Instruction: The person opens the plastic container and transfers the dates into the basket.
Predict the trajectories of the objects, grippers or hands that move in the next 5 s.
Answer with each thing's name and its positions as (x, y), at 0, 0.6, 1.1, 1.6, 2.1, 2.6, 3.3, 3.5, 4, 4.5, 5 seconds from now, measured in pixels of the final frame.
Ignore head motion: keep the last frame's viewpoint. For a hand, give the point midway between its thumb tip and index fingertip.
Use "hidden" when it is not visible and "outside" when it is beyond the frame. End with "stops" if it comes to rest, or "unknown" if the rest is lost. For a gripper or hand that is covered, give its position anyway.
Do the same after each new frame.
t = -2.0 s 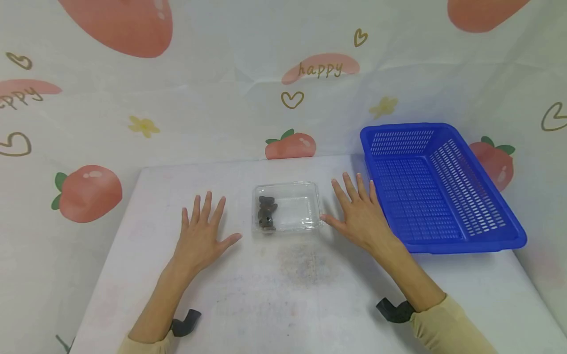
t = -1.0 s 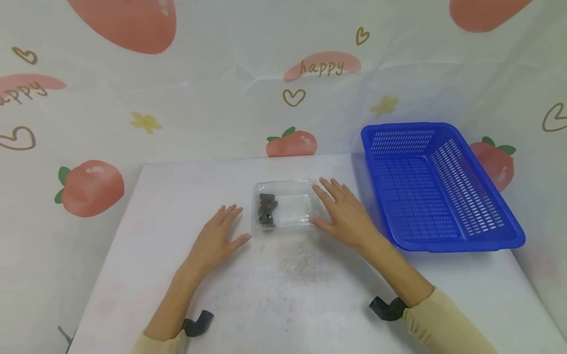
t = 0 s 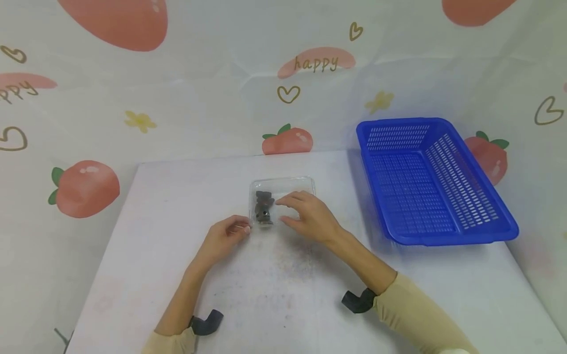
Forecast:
right hand: (275, 212) (260, 221) (255, 224) (252, 227) (249, 227) (249, 223) (250, 209) (250, 204) (253, 178) (280, 158) (311, 145)

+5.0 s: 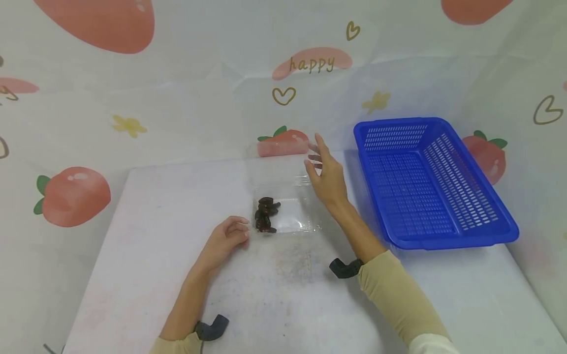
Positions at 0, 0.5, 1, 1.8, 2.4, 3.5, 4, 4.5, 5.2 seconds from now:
dark brown date: hidden hidden hidden hidden hidden (271, 208) (271, 206) (280, 191) (323, 158)
left hand: (247, 231) (249, 222) (255, 220) stops
right hand: (308, 147) (309, 163) (309, 171) (301, 186) (277, 202) (265, 213) (266, 206) (279, 192) (325, 157)

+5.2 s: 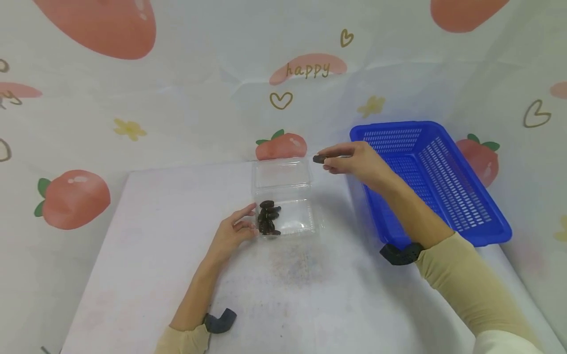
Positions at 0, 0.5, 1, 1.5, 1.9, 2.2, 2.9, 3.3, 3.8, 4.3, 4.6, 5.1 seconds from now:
dark brown date: (319, 159) (349, 145) (368, 144) (370, 151) (368, 159) stops
right hand: (321, 159) (350, 142) (371, 143) (373, 150) (370, 159) (370, 161) (372, 140) (363, 128) (343, 129) (314, 156) (303, 167) (287, 187)

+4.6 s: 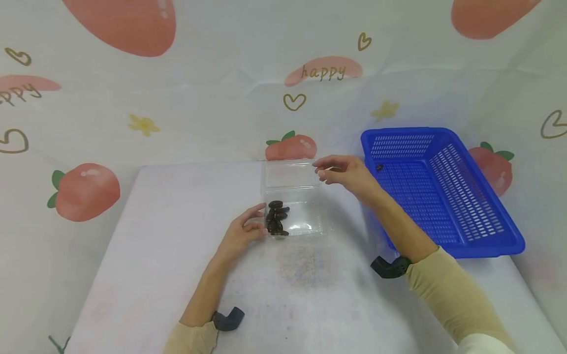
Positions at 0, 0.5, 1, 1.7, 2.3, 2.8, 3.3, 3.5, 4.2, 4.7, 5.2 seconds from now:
dark brown date: hidden hidden hidden (283, 211) (283, 210) (285, 209) (292, 200) (295, 196) (320, 179) (348, 161) (369, 152)
right hand: (315, 170) (298, 189) (287, 201) (284, 210) (281, 211) (282, 208) (290, 197) (293, 193) (321, 177) (351, 158) (373, 149)

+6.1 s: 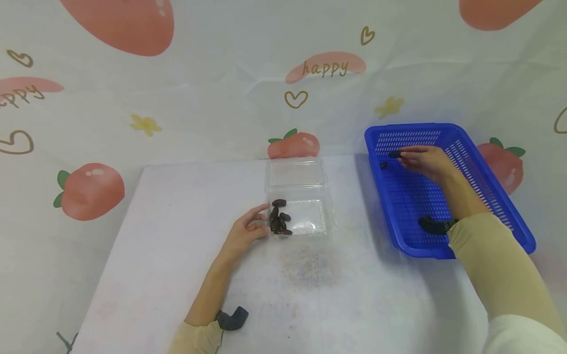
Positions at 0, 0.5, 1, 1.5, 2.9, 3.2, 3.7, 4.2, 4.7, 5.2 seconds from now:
right hand: (402, 151) (400, 159) (402, 162) (400, 143) (343, 163) (329, 175) (304, 196) (292, 205) (287, 214) (285, 219)

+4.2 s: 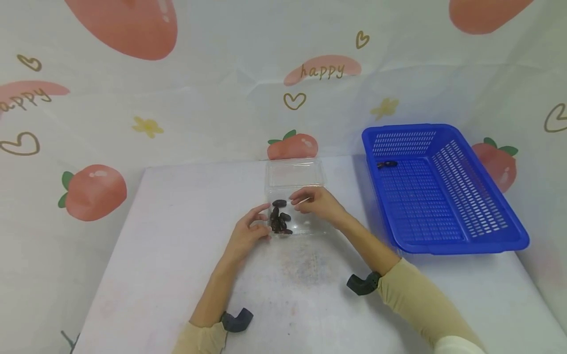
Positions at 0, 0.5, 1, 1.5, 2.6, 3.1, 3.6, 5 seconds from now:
dark brown date: (285, 216) (285, 216) (285, 216) (285, 215) (297, 199) (332, 191) (374, 163) (407, 158)
right hand: (291, 204) (286, 213) (284, 218) (281, 214) (297, 199) (333, 190) (374, 162) (410, 156)

